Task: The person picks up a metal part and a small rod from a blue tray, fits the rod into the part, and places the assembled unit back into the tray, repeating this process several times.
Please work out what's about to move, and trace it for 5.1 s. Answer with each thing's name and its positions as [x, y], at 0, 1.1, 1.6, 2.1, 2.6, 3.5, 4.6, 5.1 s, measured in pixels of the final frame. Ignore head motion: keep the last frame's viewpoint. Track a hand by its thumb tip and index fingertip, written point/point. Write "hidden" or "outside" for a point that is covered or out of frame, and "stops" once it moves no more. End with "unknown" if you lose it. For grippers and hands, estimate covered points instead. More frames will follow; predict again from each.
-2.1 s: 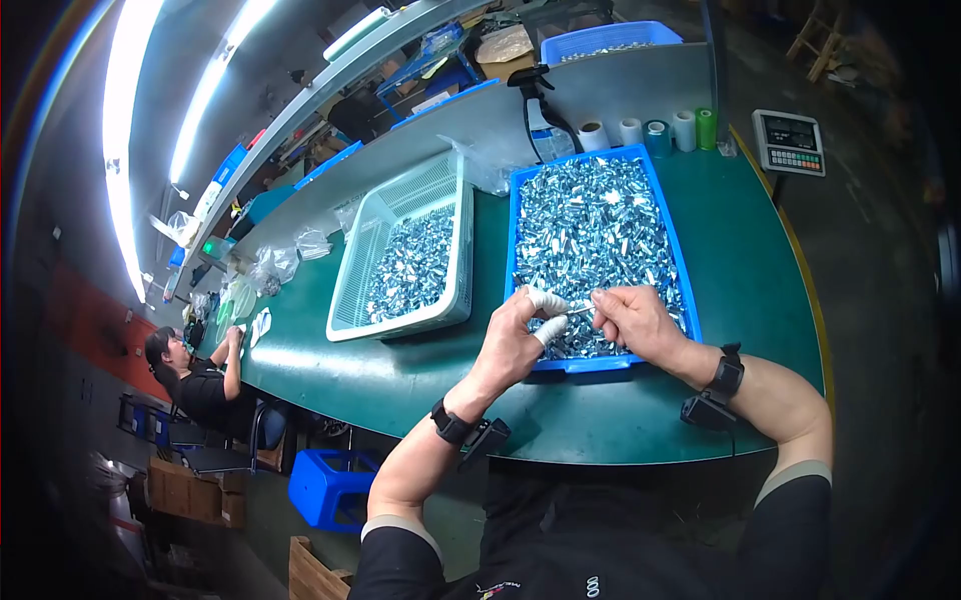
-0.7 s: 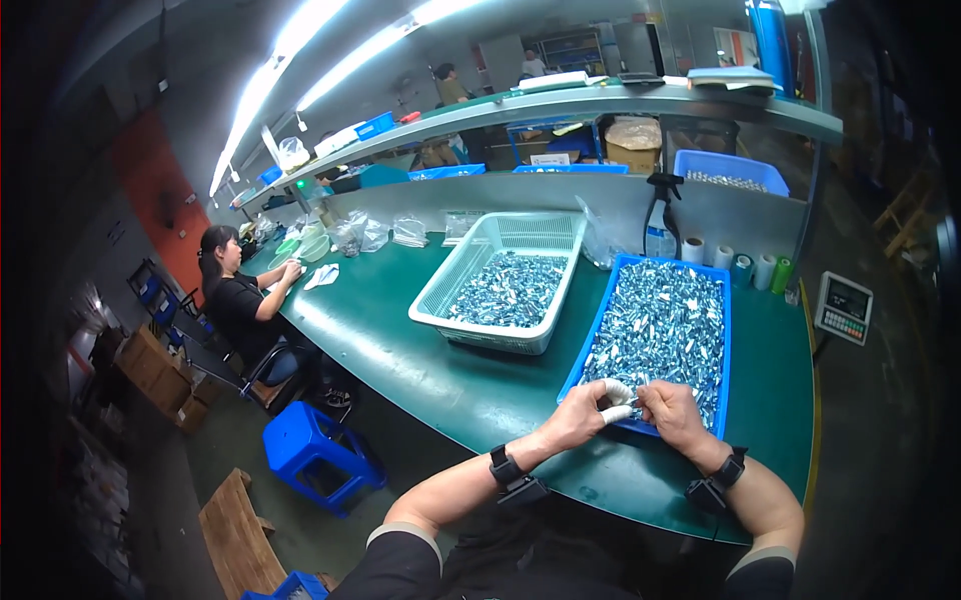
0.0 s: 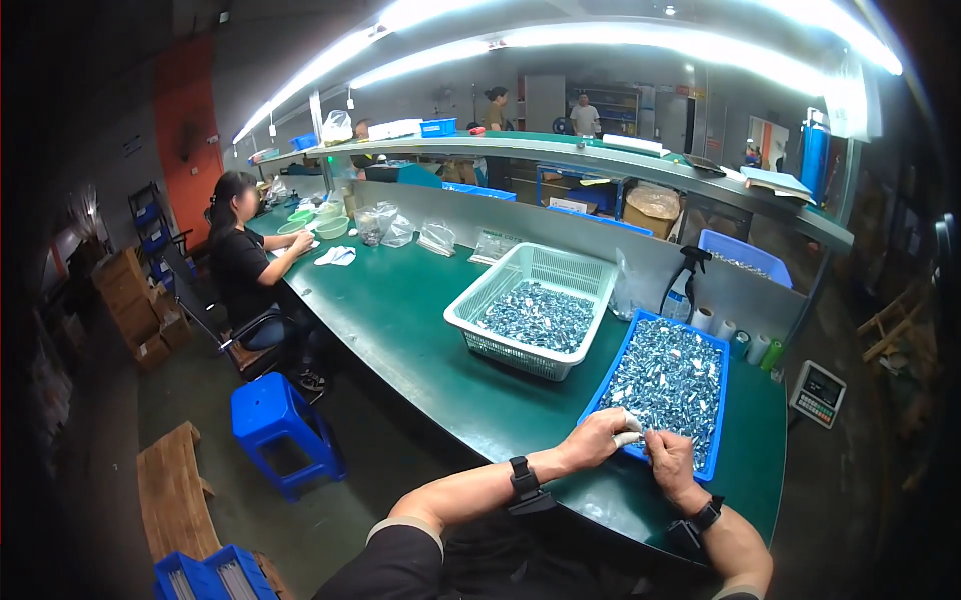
thin metal rod: [640, 433] [664, 431] [657, 445] [656, 441] [660, 444] [655, 448] [643, 451] [652, 448]
small shiny metal sleeve: hidden hidden hidden [631, 422] [630, 444] stops
left hand: [636, 437]/[638, 429] [634, 434]/[630, 422] [633, 443]/[633, 432] [626, 429]/[633, 417] [623, 453]/[632, 439] [636, 440]/[641, 438] [632, 449]/[642, 442] [631, 447]/[639, 440]
right hand: [650, 431]/[647, 452] [682, 434]/[673, 454] [679, 447]/[670, 468] [672, 444]/[671, 444] [678, 445]/[671, 450] [676, 449]/[667, 462] [651, 456]/[645, 466] [663, 456]/[655, 467]

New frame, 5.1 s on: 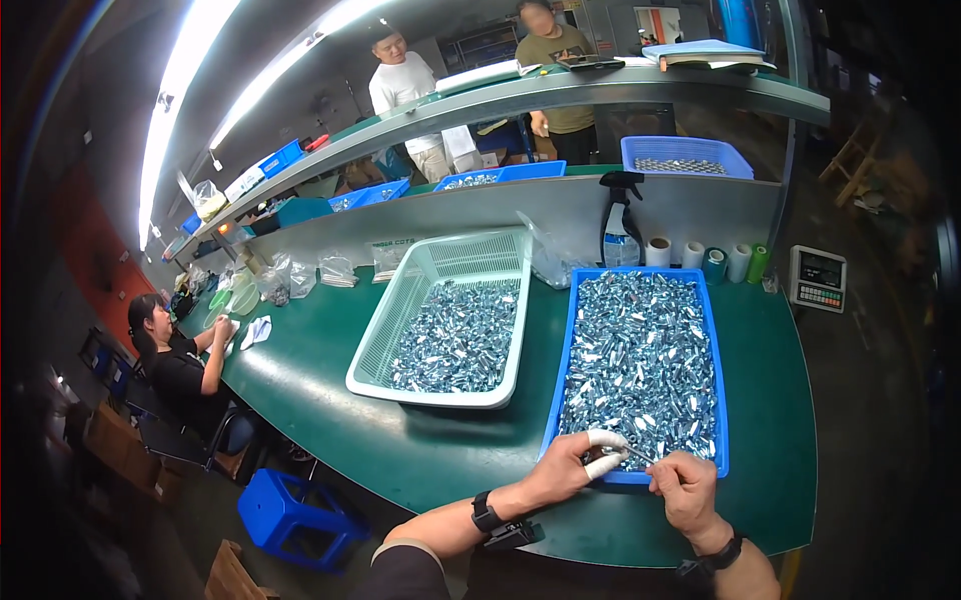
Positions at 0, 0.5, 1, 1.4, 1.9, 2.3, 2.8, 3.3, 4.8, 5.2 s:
small shiny metal sleeve: [619, 449] [605, 446] [619, 462] [625, 468] [602, 442] hidden hidden hidden hidden hidden
left hand: [616, 459]/[624, 445] [608, 454]/[623, 435] [614, 469]/[632, 449] [621, 475]/[639, 455] [597, 449]/[610, 430] [566, 389]/[573, 363] [603, 435]/[610, 421] [627, 462]/[636, 449] [628, 456]/[629, 444] [626, 466]/[630, 451]
right hand: [657, 464]/[651, 476] [650, 461]/[650, 468] [650, 465]/[651, 474] [635, 472]/[646, 479] [664, 447]/[666, 459] [654, 456]/[660, 464] [661, 446]/[666, 451] [651, 454]/[659, 459] [643, 445]/[642, 463] [644, 458]/[646, 468]

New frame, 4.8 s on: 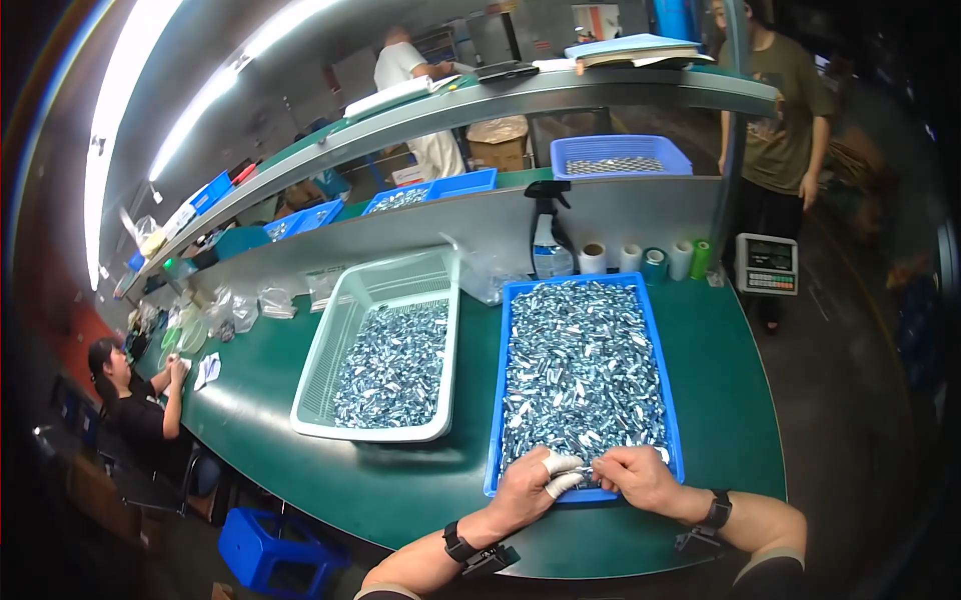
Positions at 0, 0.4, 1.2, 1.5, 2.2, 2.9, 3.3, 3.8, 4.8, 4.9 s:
small shiny metal sleeve: [578, 471] [578, 477] [581, 477] [559, 464] hidden hidden hidden hidden hidden hidden
small shiny metal sleeve: hidden hidden hidden hidden hidden hidden [539, 446] [551, 470] [578, 474] [556, 471]
left hand: [577, 474]/[576, 462] [577, 483]/[579, 469] [579, 481]/[581, 467] [561, 470]/[561, 458] [570, 444]/[574, 414] [556, 449]/[555, 436] [542, 456]/[542, 444] [550, 480]/[554, 462] [570, 483]/[576, 469] [552, 478]/[558, 465]

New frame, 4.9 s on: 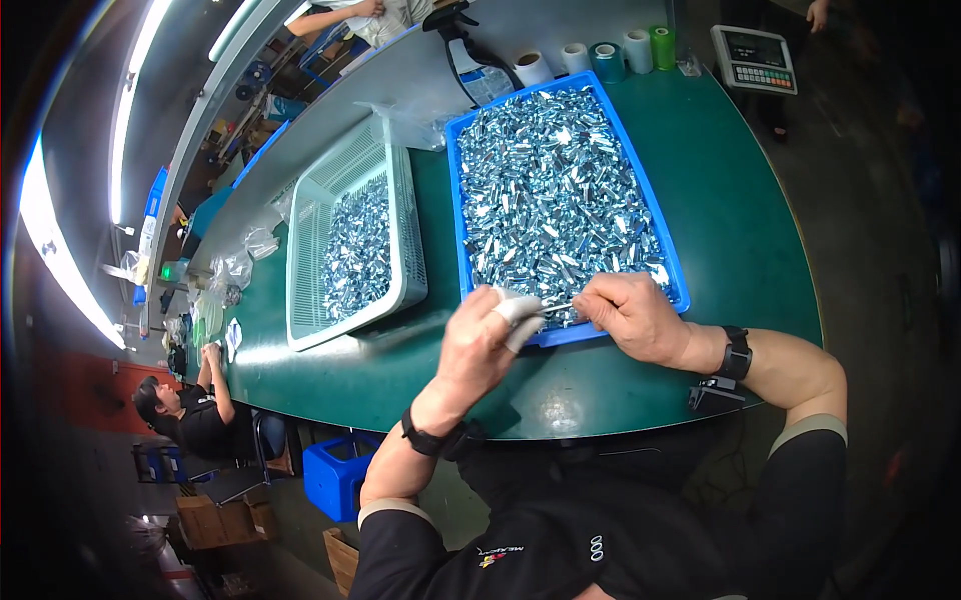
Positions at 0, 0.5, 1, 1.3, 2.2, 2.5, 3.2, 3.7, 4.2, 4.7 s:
small shiny metal sleeve: hidden hidden hidden hidden hidden hidden hidden hidden [524, 311] [552, 313]
left hand: [533, 322]/[533, 305] [500, 259]/[497, 234] [520, 252]/[520, 236] [521, 257]/[526, 240] [523, 310]/[520, 293] [535, 310]/[535, 295] [525, 318]/[524, 306] [506, 327]/[504, 301] [524, 323]/[521, 306] [547, 325]/[554, 310]
right hand: [575, 302]/[588, 314] [577, 295]/[588, 309] [566, 303]/[582, 310] [573, 302]/[587, 310] [582, 285]/[586, 293] [579, 290]/[587, 305] [573, 297]/[586, 318] [575, 290]/[590, 315] [574, 303]/[590, 312] [577, 308]/[580, 308]

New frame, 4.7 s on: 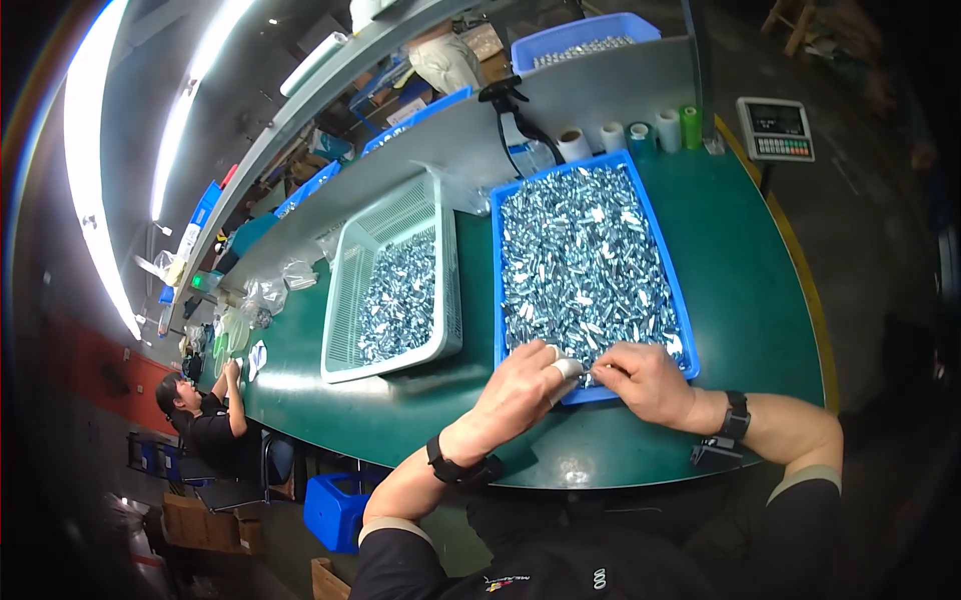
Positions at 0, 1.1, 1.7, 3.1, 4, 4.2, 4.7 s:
small shiny metal sleeve: [575, 374] [533, 356] hidden hidden hidden hidden hidden
left hand: [569, 384]/[577, 371] [530, 361]/[526, 348] [516, 313]/[515, 296] [577, 373]/[579, 356] [448, 331]/[442, 309] [513, 334]/[506, 310] [512, 344]/[513, 326]
right hand: [597, 370]/[600, 370] [608, 344]/[612, 366] [604, 353]/[610, 371] [619, 351]/[619, 362] [612, 347]/[618, 368] [609, 353]/[613, 374] [603, 358]/[610, 374]

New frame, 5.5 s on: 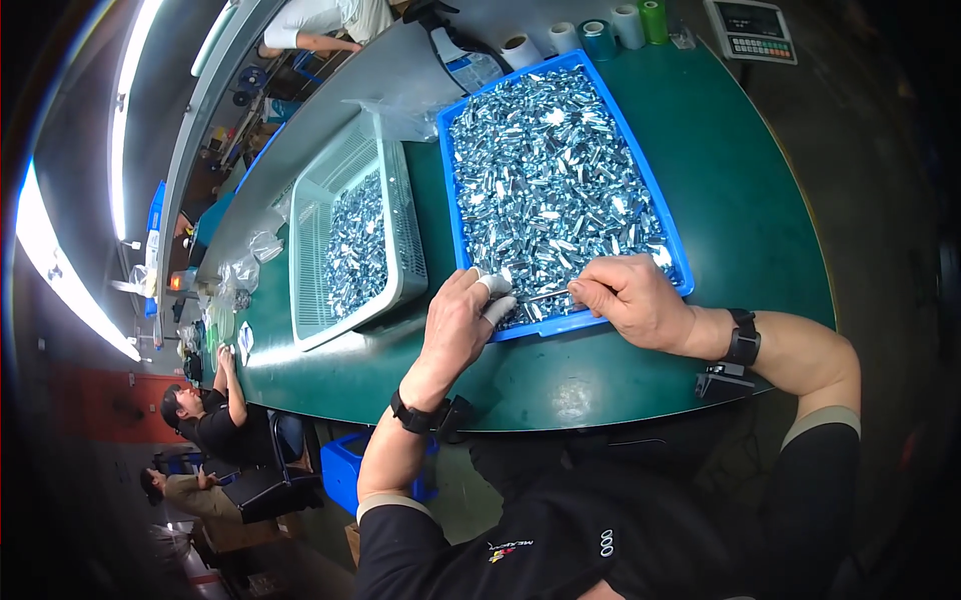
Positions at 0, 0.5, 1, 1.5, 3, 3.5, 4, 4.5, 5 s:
thin metal rod: [548, 295] [556, 293] [544, 303] [545, 298] [566, 288] [569, 299] [578, 301] [576, 295] [575, 281]
small shiny metal sleeve: [508, 294] [540, 299] hidden hidden hidden hidden hidden hidden hidden
small shiny metal sleeve: hidden hidden hidden hidden [549, 293] [558, 303] [565, 306] [561, 300] [501, 289]
left hand: [511, 304]/[504, 291] [545, 311]/[540, 296] [486, 308]/[478, 300] [513, 283]/[516, 262] [552, 303]/[546, 287] [565, 311]/[561, 296] [573, 315]/[567, 294] [574, 309]/[570, 290] [501, 293]/[490, 282]
right hand: [573, 290]/[585, 299] [572, 294]/[587, 303] [569, 301]/[592, 312] [569, 298]/[590, 308] [581, 279]/[590, 297] [576, 298]/[591, 305] [589, 296]/[596, 296] [590, 293]/[600, 298] [605, 266]/[612, 281]

